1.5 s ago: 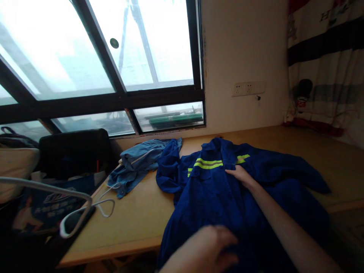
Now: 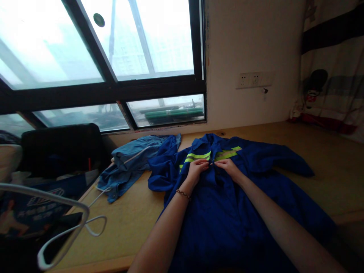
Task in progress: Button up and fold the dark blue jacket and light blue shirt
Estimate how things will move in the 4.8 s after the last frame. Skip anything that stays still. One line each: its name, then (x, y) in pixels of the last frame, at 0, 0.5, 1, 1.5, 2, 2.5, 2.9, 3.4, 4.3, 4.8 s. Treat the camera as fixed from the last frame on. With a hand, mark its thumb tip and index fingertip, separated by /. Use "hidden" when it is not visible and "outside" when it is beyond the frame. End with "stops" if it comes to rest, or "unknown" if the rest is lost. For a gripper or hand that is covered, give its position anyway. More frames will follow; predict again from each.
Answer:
dark blue jacket with yellow stripes: (222, 206) (223, 208) (223, 208) (223, 208) (223, 208) (223, 208) (223, 208) (225, 205) (223, 199) (222, 198)
left hand: (209, 164)/(208, 161) (210, 164)/(209, 162) (212, 164)/(210, 163) (209, 165)/(206, 164) (208, 164)/(204, 163) (207, 165)/(202, 163) (207, 166)/(202, 163) (207, 163)/(210, 160) (213, 176)/(213, 174) (214, 172)/(211, 171)
right hand: (215, 163)/(212, 164) (215, 163)/(213, 163) (214, 164)/(212, 165) (212, 169)/(208, 164) (212, 167)/(208, 164) (213, 166)/(209, 164) (214, 168)/(208, 161) (214, 175)/(216, 171) (218, 177)/(218, 173) (220, 171)/(217, 170)

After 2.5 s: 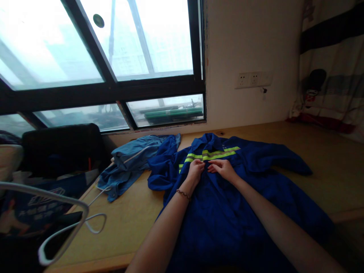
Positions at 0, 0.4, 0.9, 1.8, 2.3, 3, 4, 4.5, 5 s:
dark blue jacket with yellow stripes: (222, 206) (221, 206) (224, 204) (222, 198) (221, 196) (222, 197) (222, 197) (221, 198) (221, 190)
left hand: (206, 165)/(201, 162) (206, 165)/(201, 162) (206, 163)/(209, 159) (212, 175)/(212, 173) (213, 171)/(210, 170) (217, 170)/(214, 171) (214, 171)/(209, 165) (214, 172)/(214, 168) (209, 158)/(210, 154)
right hand: (212, 165)/(208, 163) (213, 167)/(207, 160) (213, 174)/(216, 171) (217, 176)/(216, 172) (218, 170)/(216, 169) (216, 172)/(217, 172) (216, 174)/(212, 168) (219, 172)/(216, 166) (218, 180)/(218, 177)

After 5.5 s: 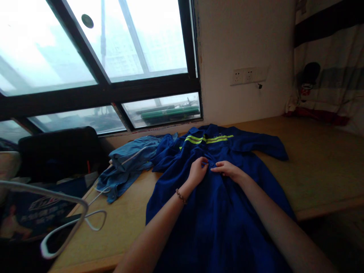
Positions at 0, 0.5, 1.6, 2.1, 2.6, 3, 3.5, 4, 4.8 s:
left hand: (207, 165)/(208, 161) (212, 170)/(209, 171) (213, 173)/(210, 171) (213, 174)/(212, 172) (212, 172)/(210, 172) (210, 172)/(206, 169) (209, 169)/(207, 172) (209, 169)/(208, 175) (212, 175)/(208, 173)

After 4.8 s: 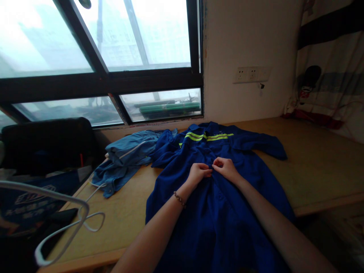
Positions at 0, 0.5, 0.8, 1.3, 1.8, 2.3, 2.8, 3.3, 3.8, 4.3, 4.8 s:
left hand: (214, 171)/(210, 170) (212, 168)/(209, 167) (211, 167)/(209, 167) (209, 166)/(208, 165) (209, 166)/(207, 165) (210, 167)/(206, 164) (210, 166)/(212, 164) (209, 168)/(209, 167) (211, 168)/(210, 169) (210, 166)/(211, 168) (210, 167)/(212, 162)

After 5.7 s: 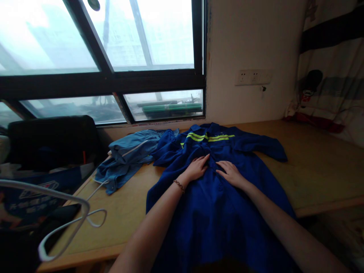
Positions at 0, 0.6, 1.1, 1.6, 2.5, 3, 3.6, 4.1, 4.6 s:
dark blue jacket with yellow stripes: (216, 179) (216, 164) (214, 166) (212, 167) (212, 163) stops
left hand: (208, 167)/(211, 155) (210, 156)/(211, 158) (214, 180)/(212, 172) (210, 169)/(205, 173) (209, 168)/(209, 168) (212, 167)/(210, 166) (211, 165)/(209, 166) (212, 166)/(210, 168) (210, 165)/(206, 163)
right hand: (217, 170)/(216, 163) (217, 156)/(215, 149) (222, 152)/(221, 151) (218, 188)/(218, 184) (221, 167)/(221, 168) (215, 164)/(215, 165) (216, 162)/(214, 165) (211, 169)/(213, 169) (209, 170)/(213, 169)

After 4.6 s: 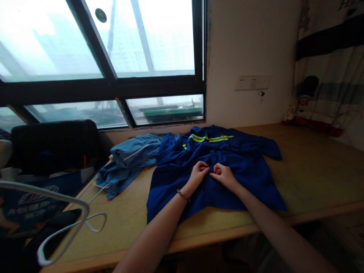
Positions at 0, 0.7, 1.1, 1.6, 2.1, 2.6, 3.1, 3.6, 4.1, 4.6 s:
left hand: (212, 169)/(207, 167) (211, 168)/(208, 167) (212, 169)/(209, 167) (213, 171)/(209, 167) (212, 172)/(213, 170) (205, 166)/(205, 164) (205, 168)/(207, 164) (204, 168)/(206, 165) (203, 168)/(202, 161) (213, 187)/(212, 183)
right hand: (210, 174)/(215, 173) (211, 171)/(215, 174) (214, 168)/(215, 176) (214, 167)/(215, 173) (213, 166)/(217, 174) (204, 195)/(204, 185) (210, 176)/(209, 177) (210, 176)/(209, 174) (216, 170)/(213, 169) (222, 163)/(221, 160)

